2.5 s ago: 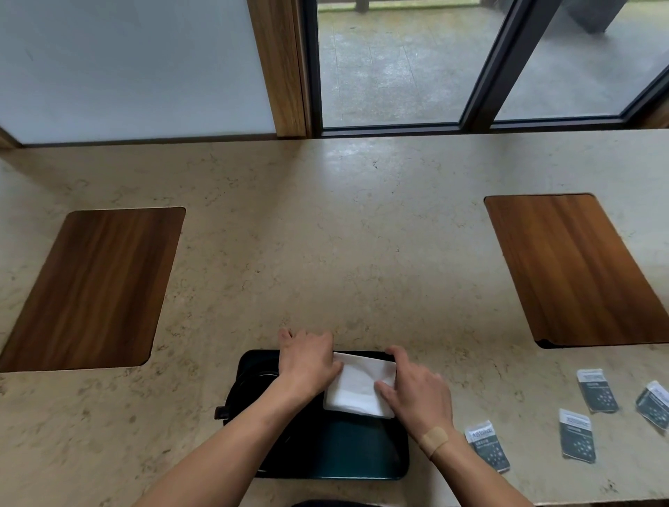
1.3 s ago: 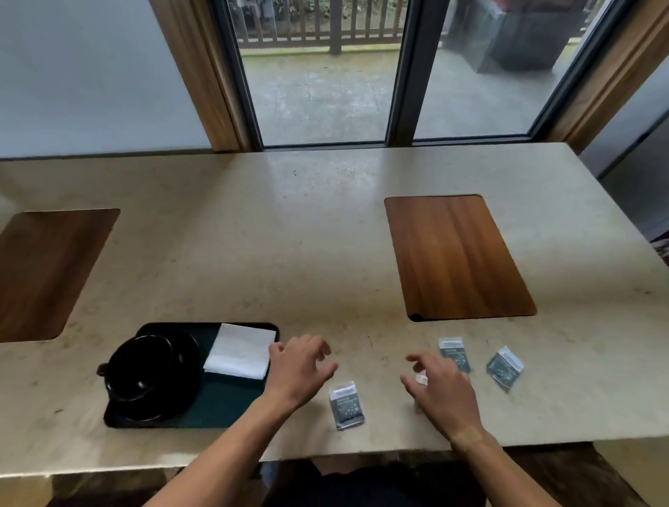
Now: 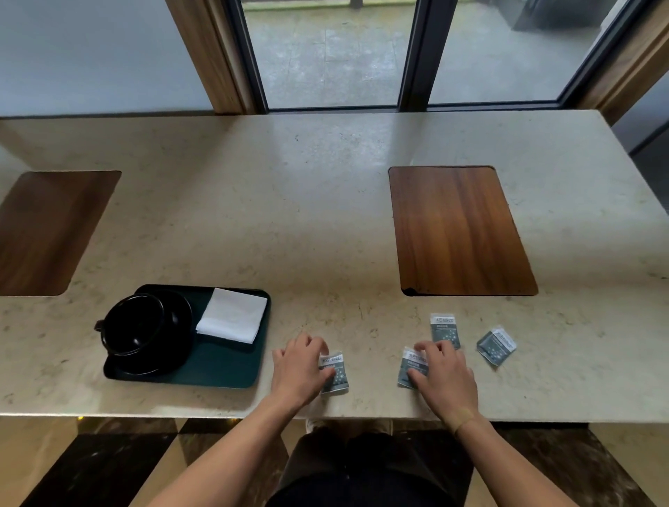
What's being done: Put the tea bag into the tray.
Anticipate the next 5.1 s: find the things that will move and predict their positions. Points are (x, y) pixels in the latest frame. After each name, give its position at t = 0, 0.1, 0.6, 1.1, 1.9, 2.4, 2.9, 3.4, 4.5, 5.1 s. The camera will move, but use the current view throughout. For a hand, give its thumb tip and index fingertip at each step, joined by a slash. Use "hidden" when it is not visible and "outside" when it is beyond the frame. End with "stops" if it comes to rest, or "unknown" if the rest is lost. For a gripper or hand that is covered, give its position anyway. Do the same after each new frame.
grey-green tea bag packet: (334, 373) (335, 374) (334, 372) (373, 348) (442, 334) (443, 333) (442, 333) (444, 336) (352, 351) (233, 363)
grey-green tea bag packet: (412, 369) (412, 371) (414, 378) (444, 376) (502, 349) (499, 349) (494, 348) (493, 349) (404, 345) (285, 363)
grey-green tea bag packet: (444, 330) (444, 330) (444, 330) (444, 330) (446, 339) (447, 345) (450, 343) (452, 342) (360, 353) (237, 369)
grey-green tea bag packet: (497, 346) (497, 346) (497, 346) (497, 346) (491, 346) (488, 347) (484, 347) (485, 346) (394, 346) (269, 365)
left hand: (335, 365)/(328, 351) (335, 364)/(329, 353) (334, 361)/(332, 350) (373, 342)/(374, 339) (441, 324)/(439, 320) (446, 327)/(440, 310) (447, 328)/(441, 314) (445, 331)/(440, 319) (354, 353)/(354, 345) (229, 366)/(231, 357)
right hand: (408, 366)/(416, 347) (408, 366)/(417, 351) (413, 371)/(420, 369) (447, 375)/(445, 368) (510, 347)/(511, 344) (504, 348)/(511, 328) (500, 344)/(505, 333) (502, 344)/(510, 339) (409, 345)/(408, 337) (285, 366)/(281, 360)

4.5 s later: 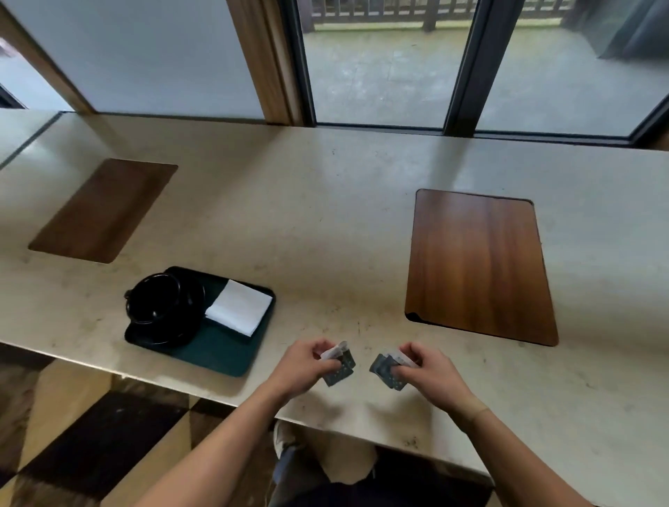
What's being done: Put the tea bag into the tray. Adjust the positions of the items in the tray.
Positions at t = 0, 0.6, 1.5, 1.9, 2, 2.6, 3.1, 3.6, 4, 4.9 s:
black cup with saucer: (158, 303) (158, 303) (158, 303) (158, 303) (158, 303) (158, 303) (158, 303) (158, 303) (158, 303) (174, 304)
grey-green tea bag packet: (338, 364) (229, 351) (216, 346) (221, 344) (221, 346) (220, 347) (208, 344) (197, 346) stops
grey-green tea bag packet: (391, 369) (261, 361) (233, 355) (230, 353) (227, 354) (227, 353) (221, 353) (215, 350) stops
grey-green tea bag packet: (344, 367) (225, 357) hidden hidden hidden hidden hidden hidden hidden hidden
grey-green tea bag packet: (379, 367) (254, 359) hidden hidden hidden hidden hidden hidden hidden hidden
left hand: (338, 366)/(340, 358) (221, 353)/(225, 344) (205, 338)/(212, 331) (210, 330)/(217, 321) (210, 331)/(217, 322) (207, 333)/(213, 321) (204, 330)/(209, 317) (161, 319)/(166, 307) (117, 307)/(118, 299) (133, 307)/(137, 292)
right hand: (394, 370)/(394, 361) (269, 363)/(267, 357) (239, 354)/(236, 347) (234, 347)/(238, 337) (233, 345)/(238, 337) (232, 347)/(243, 332) (228, 340)/(237, 329) (218, 327)/(226, 311) (193, 313)/(202, 295) (188, 315)/(198, 287)

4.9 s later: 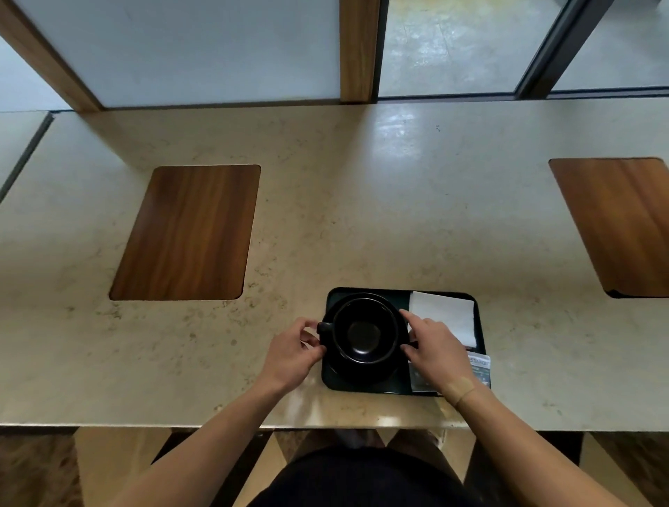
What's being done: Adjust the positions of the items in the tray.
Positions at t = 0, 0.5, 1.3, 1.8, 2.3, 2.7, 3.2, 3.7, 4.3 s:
left hand: (326, 346)/(323, 327) (330, 318)/(334, 300) (329, 352)/(322, 328) (324, 332)/(323, 312) (327, 300)/(340, 288) (329, 325)/(322, 296) (330, 340)/(325, 308) (325, 312)/(341, 291) (329, 339)/(325, 308)
right hand: (399, 341)/(398, 306) (392, 360)/(407, 338) (400, 308)/(387, 291) (407, 316)/(396, 300) (393, 344)/(407, 331) (400, 319)/(403, 296) (402, 310)/(388, 290) (399, 349)/(401, 317) (400, 339)/(387, 295)

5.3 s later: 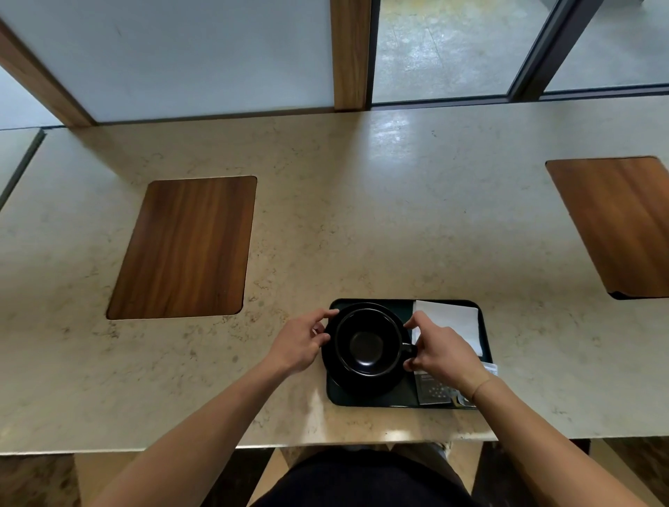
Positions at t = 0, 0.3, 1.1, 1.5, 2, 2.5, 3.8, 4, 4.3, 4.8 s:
left hand: (327, 333)/(338, 308) (328, 332)/(338, 309) (333, 317)/(335, 296) (380, 301)/(386, 284) (436, 304)/(435, 289) (433, 317)/(430, 302) (433, 320)/(429, 303) (437, 324)/(433, 304) (439, 332)/(433, 308) (439, 331)/(434, 306)
right hand: (404, 366)/(407, 331) (405, 364)/(408, 331) (429, 349)/(424, 322) (468, 333)/(459, 311) (498, 325)/(491, 306) (472, 332)/(472, 314) (466, 340)/(468, 320) (464, 340)/(467, 321) (463, 335)/(464, 321) (459, 343)/(463, 320)

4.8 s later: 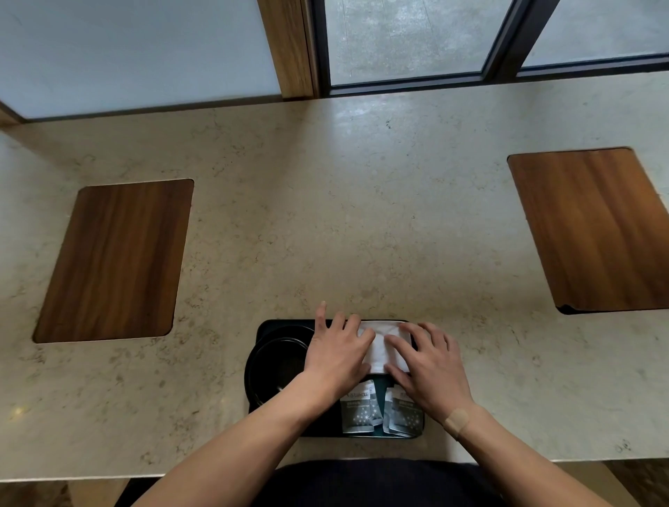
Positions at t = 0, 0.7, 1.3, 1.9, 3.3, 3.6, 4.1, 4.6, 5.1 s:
left hand: (367, 357)/(365, 328) (358, 395)/(357, 376) (332, 448)/(329, 433) (334, 448)/(335, 424) (341, 448)/(348, 420) (343, 450)/(353, 414) (340, 446)/(351, 414) (344, 440)/(350, 415) (390, 423)/(399, 390)
right hand: (389, 368)/(395, 342) (392, 404)/(393, 378) (393, 461)/(377, 426) (394, 463)/(376, 430) (386, 451)/(373, 429) (384, 450)/(365, 419) (380, 445)/(360, 414) (384, 446)/(368, 420) (418, 439)/(425, 397)

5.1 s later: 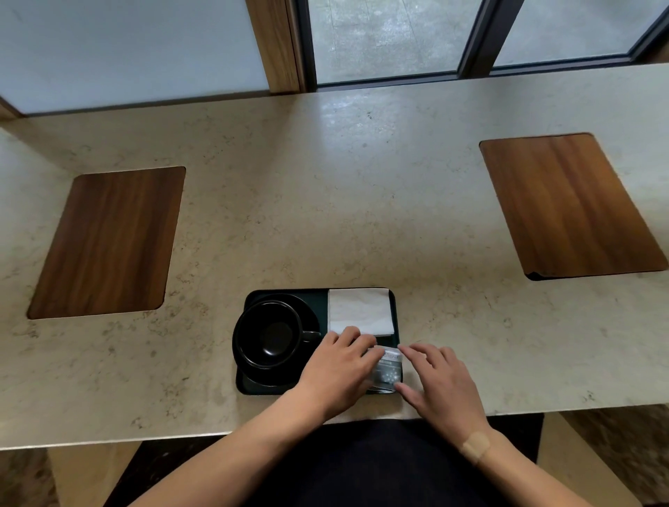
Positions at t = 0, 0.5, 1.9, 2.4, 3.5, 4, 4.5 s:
left hand: (369, 376)/(378, 346) (380, 381)/(371, 341) (369, 372)/(369, 336) (366, 369)/(369, 338) (321, 401)/(316, 386) (322, 405)/(324, 389) (325, 403)/(329, 384)
right hand: (396, 392)/(402, 354) (392, 385)/(394, 348) (380, 379)/(389, 340) (380, 384)/(391, 346) (365, 415)/(358, 400) (359, 423)/(357, 412) (361, 425)/(357, 408)

